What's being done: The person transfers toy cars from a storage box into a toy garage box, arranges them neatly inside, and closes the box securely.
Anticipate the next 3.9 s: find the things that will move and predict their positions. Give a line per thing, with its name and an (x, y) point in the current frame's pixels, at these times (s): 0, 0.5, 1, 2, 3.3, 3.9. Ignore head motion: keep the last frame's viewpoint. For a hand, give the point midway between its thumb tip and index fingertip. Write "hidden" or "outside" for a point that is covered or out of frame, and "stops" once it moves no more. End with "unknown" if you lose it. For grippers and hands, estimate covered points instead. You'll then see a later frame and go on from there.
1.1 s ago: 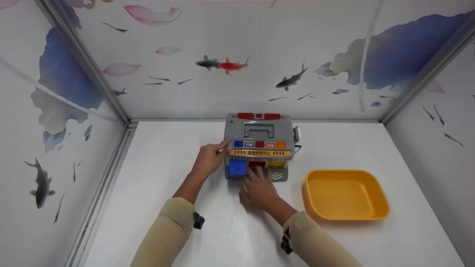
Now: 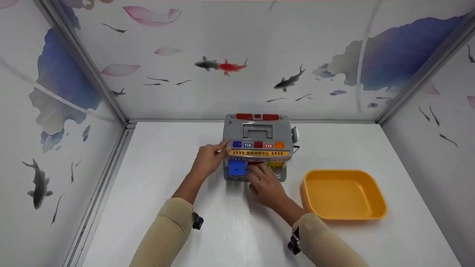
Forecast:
right hand: (250, 180) (242, 162) (239, 160) (239, 155) stops

